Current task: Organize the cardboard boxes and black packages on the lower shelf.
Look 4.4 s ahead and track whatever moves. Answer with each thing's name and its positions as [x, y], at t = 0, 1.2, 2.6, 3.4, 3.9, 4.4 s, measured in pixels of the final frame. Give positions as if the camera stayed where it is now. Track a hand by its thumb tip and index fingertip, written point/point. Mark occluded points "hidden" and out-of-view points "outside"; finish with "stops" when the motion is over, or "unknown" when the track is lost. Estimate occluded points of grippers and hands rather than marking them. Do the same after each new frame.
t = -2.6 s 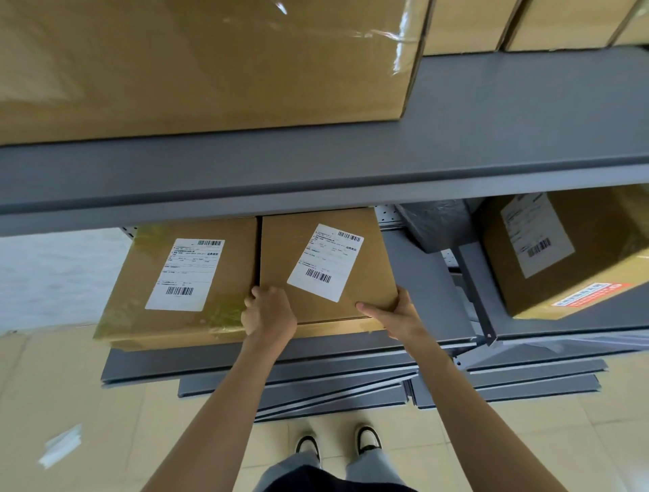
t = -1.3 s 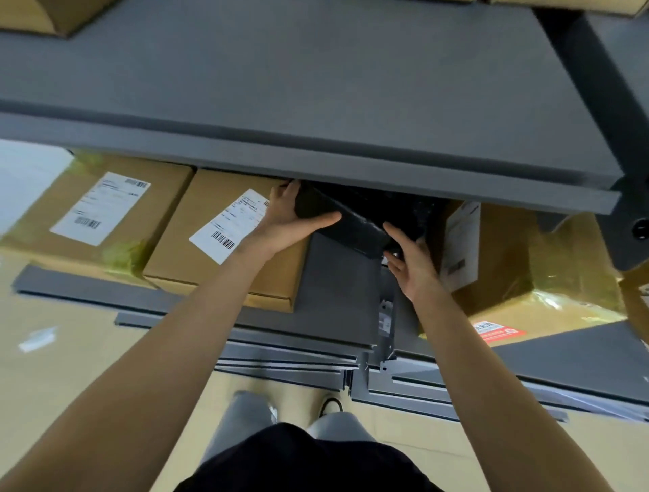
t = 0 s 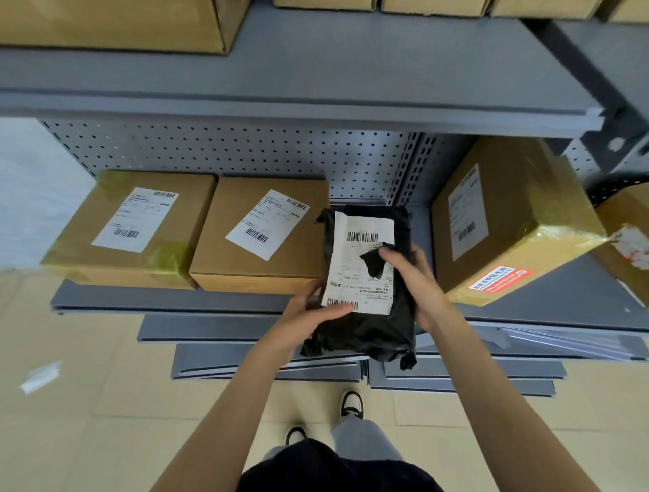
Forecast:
black plastic package with white label: [365, 279] [359, 238] stops
large cardboard box with red sticker: [507, 221] [512, 225] [454, 251] [465, 238] stops
small cardboard box with white labels: hidden [607, 217] [607, 217] [596, 215] [604, 213] [619, 241]
left hand: [354, 306]/[338, 279] [453, 266]/[416, 241] [430, 285]/[400, 260] [513, 224]/[478, 203] [593, 238]/[553, 224] [591, 263]/[547, 250]
right hand: [376, 254]/[393, 241] [476, 202]/[491, 165] [533, 299]/[531, 283] [571, 232]/[578, 229] [577, 229]/[586, 217] [590, 270]/[601, 259]

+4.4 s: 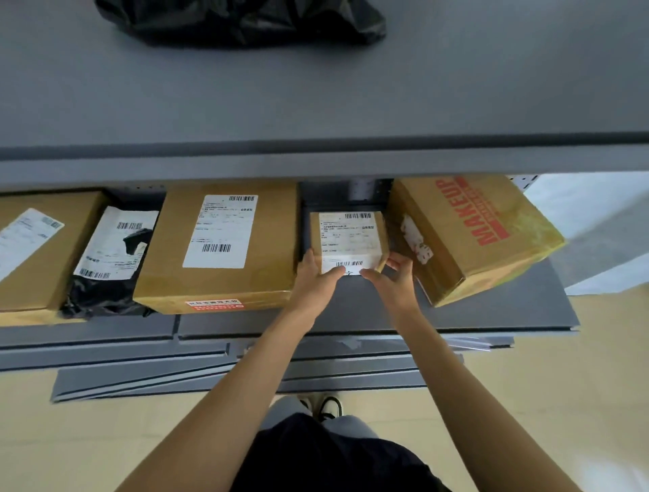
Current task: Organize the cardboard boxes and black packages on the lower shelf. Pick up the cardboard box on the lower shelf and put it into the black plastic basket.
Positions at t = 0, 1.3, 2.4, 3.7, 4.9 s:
cardboard box with red MAKEUP print: [469, 233] [463, 227] [469, 239] [451, 270] outside
left hand: [343, 266]/[317, 251] [498, 265]/[454, 248] [475, 256]/[454, 253] [460, 300]/[417, 266] outside
right hand: [361, 270]/[385, 255] [533, 244]/[529, 242] [549, 233]/[542, 207] [537, 338]/[518, 273] outside

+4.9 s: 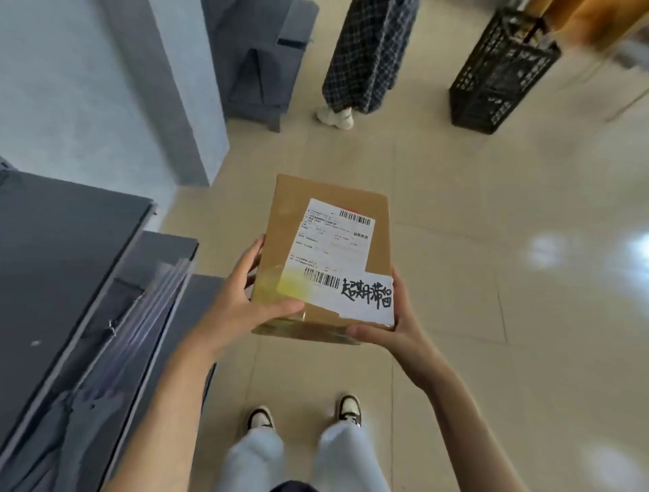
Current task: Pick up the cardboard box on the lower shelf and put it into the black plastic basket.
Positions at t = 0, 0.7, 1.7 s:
cardboard box with red MAKEUP print: [324, 257] outside outside
left hand: [304, 303]/[265, 228] outside outside
right hand: [349, 332]/[374, 261] outside outside

